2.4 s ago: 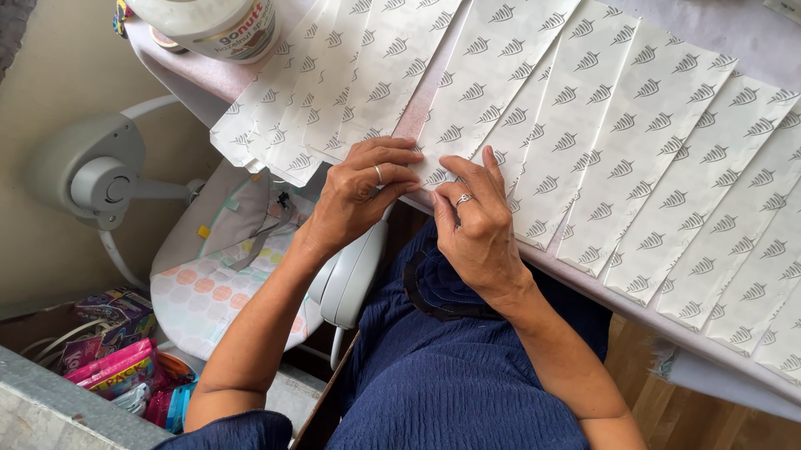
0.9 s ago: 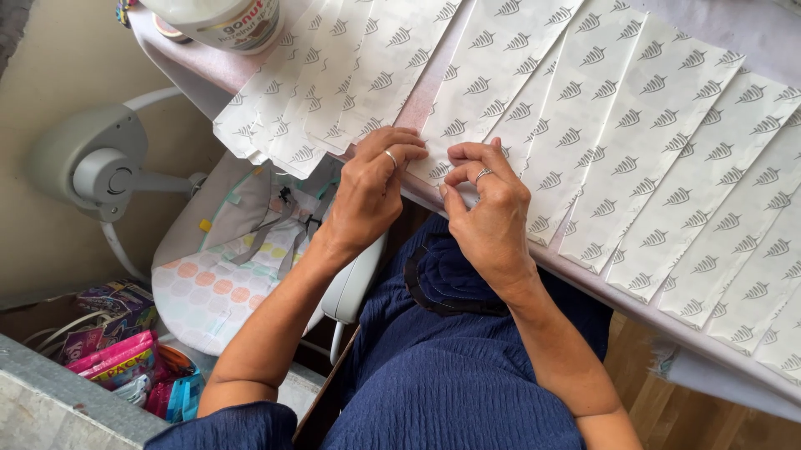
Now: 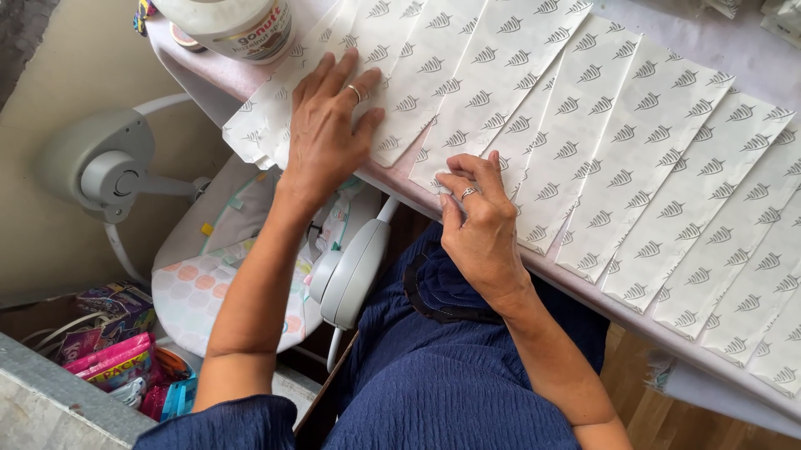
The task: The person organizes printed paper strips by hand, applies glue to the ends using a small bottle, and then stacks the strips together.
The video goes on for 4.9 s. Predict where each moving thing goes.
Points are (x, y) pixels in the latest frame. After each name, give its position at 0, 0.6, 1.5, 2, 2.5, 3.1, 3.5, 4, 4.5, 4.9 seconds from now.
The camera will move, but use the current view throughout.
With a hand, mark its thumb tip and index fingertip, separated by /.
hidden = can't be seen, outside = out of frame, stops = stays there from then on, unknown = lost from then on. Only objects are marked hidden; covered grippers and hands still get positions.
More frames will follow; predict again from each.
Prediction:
left hand: (376, 106)/(374, 71) (398, 121)/(403, 88) (382, 168)/(386, 139) (369, 161)/(375, 149) (373, 151)/(374, 148) (352, 138)/(375, 133) (381, 158)/(390, 128) (517, 167)/(530, 141) outside outside
right hand: (449, 194)/(439, 177) (450, 195)/(437, 176) (387, 177)/(390, 157) (379, 171)/(386, 169) (385, 163)/(394, 170) (393, 165)/(398, 168) (547, 160)/(560, 143) outside outside outside

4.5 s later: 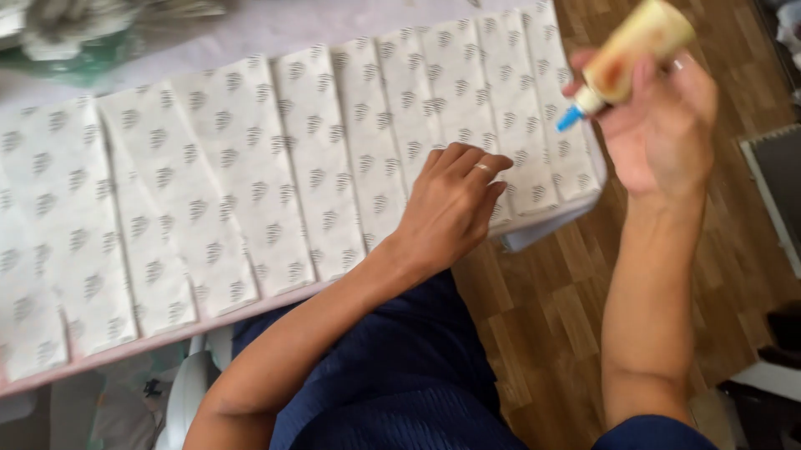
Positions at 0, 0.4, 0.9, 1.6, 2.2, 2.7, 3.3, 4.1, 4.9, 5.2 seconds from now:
small yellow glue bottle with blue tip: (630, 58) (725, 172) (673, 176) (681, 175) (678, 178) (699, 175) (686, 210) (641, 228) (664, 200) (685, 187)
left hand: (499, 185)/(506, 168) (559, 174)/(562, 193) (576, 208)/(576, 174) (571, 216)/(575, 174) (571, 215)/(576, 173) (572, 216)/(576, 173) (576, 216)/(576, 177) (575, 212)/(582, 172) (575, 217)/(574, 182) (573, 218)/(575, 180)
right hand: (630, 61)/(620, 38) (708, 178)/(731, 172) (648, 186)/(679, 177) (658, 181)/(687, 180) (655, 183)/(683, 184) (686, 178)/(700, 183) (648, 219)/(688, 215) (610, 246)/(631, 242) (647, 208)/(673, 208) (667, 192)/(690, 196)

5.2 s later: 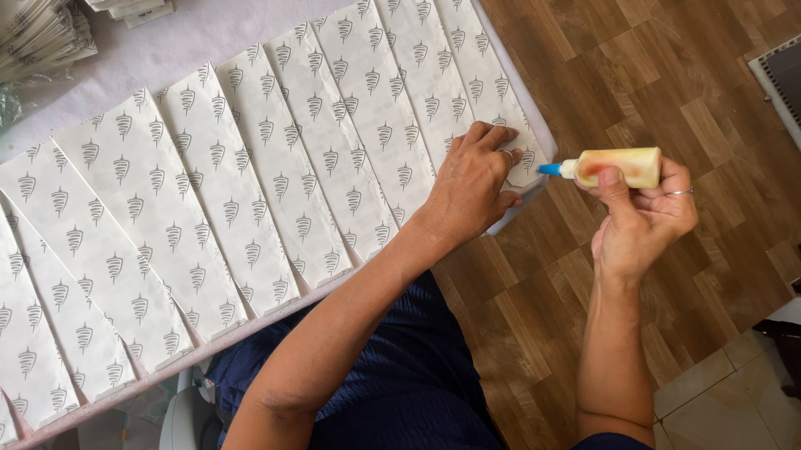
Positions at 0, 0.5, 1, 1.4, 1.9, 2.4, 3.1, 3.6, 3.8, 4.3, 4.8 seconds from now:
small yellow glue bottle with blue tip: (609, 167) (621, 160) (603, 164) (629, 165) (585, 171) (584, 166) (569, 174) (538, 186) (573, 178) (538, 183) (539, 188)
left hand: (517, 204)/(514, 161) (518, 204)/(512, 160) (530, 204)/(512, 166) (533, 176)/(515, 167) (496, 166)/(514, 156) (503, 167)/(513, 159) (474, 202)/(461, 185) (479, 224)/(459, 186) (476, 204)/(459, 191) (446, 191)/(463, 180) (415, 212)/(414, 210)
right hand: (606, 167)/(634, 168) (619, 159)/(642, 158) (601, 161)/(629, 157) (630, 163)/(655, 163) (585, 171)/(616, 163) (587, 166)/(615, 159) (572, 177)/(597, 165) (535, 190)/(563, 175) (569, 182)/(599, 172) (537, 184)/(561, 172) (543, 193)/(563, 175)

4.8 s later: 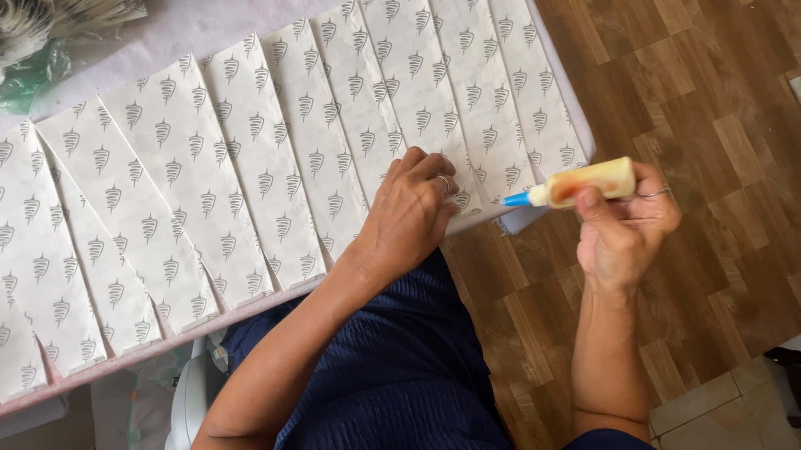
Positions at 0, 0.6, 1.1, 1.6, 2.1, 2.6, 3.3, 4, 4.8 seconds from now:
small yellow glue bottle with blue tip: (581, 185) (508, 198) (513, 197) (549, 193) (457, 214) (490, 205) (484, 206) (394, 233) (429, 222)
left hand: (450, 200)/(449, 198) (457, 230)/(447, 194) (439, 202)/(447, 193) (399, 194)/(413, 199) (404, 256)/(394, 220) (396, 235)/(394, 217) (331, 230)/(349, 229) (348, 276)/(338, 242) (315, 251)/(335, 247)
right hand: (586, 190)/(607, 174) (510, 208)/(534, 188) (515, 204)/(539, 183) (550, 197)/(570, 182) (461, 222)/(481, 202) (489, 213)/(511, 190) (481, 213)/(503, 192) (402, 242)/(414, 221) (426, 231)/(447, 205)

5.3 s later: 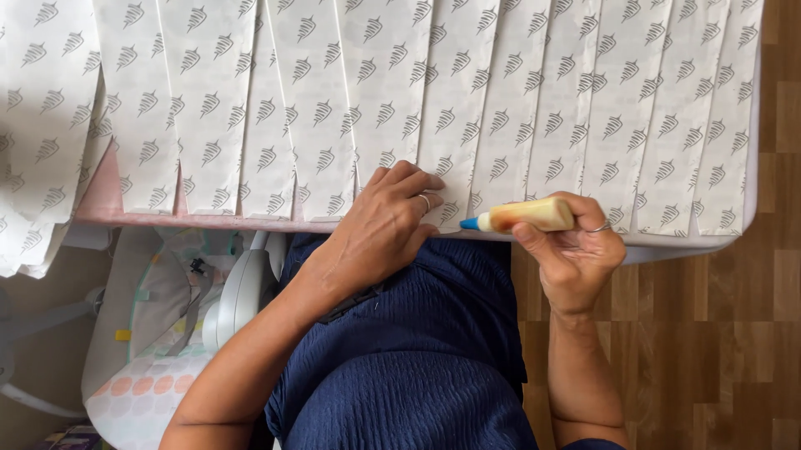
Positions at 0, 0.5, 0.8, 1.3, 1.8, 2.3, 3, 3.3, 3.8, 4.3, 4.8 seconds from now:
small yellow glue bottle with blue tip: (524, 216) (517, 216) (504, 217) (546, 222) (448, 209) (466, 208) (472, 211) (426, 205) (349, 204) (361, 202) (402, 202)
left hand: (434, 232)/(436, 208) (435, 233)/(436, 207) (430, 215)/(436, 208) (402, 195)/(424, 196) (377, 237)/(373, 211) (378, 221)/(373, 209) (346, 203)/(368, 212) (318, 214)/(313, 204) (313, 239)/(309, 206) (298, 210)/(311, 207) (263, 196)/(275, 196)
right hand: (520, 224)/(549, 209) (511, 225)/(537, 208) (510, 224)/(535, 208) (546, 228)/(575, 214) (450, 217)/(472, 198) (465, 215)/(490, 196) (471, 219)/(500, 197) (425, 212)/(452, 189) (349, 214)/(365, 193) (355, 212)/(375, 190) (402, 208)/(425, 183)

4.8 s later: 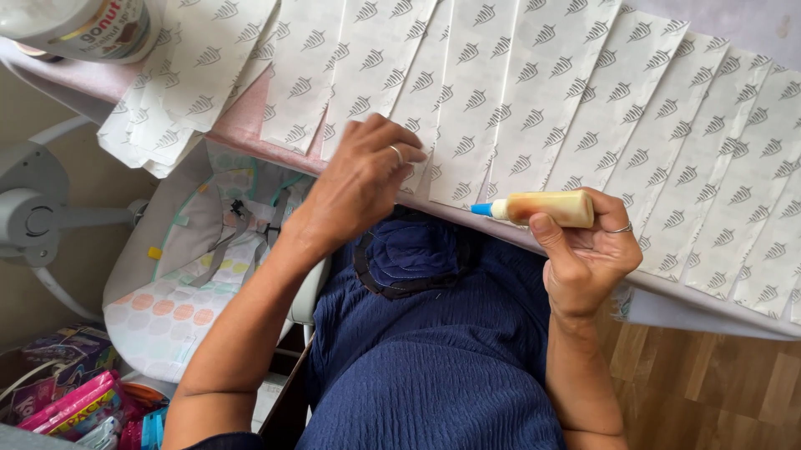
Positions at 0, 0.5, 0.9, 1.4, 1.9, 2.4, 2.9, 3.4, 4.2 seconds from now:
small yellow glue bottle with blue tip: (541, 209) (439, 170) (462, 178) (420, 168) (444, 165) (396, 143) (376, 144) (391, 153) (380, 149)
left hand: (409, 164)/(422, 168) (379, 198)/(383, 170) (381, 194)/(382, 165) (372, 165)/(379, 168) (331, 146)/(330, 141) (331, 145)/(324, 140) (318, 181)/(322, 142) (321, 175)/(322, 142) (301, 141)/(321, 145)
right hand: (540, 215)/(572, 197) (432, 177)/(455, 160) (460, 186)/(486, 166) (418, 176)/(440, 158) (441, 171)/(470, 153) (391, 149)/(417, 127) (374, 150)/(393, 129) (388, 158)/(408, 136) (367, 155)/(388, 133)

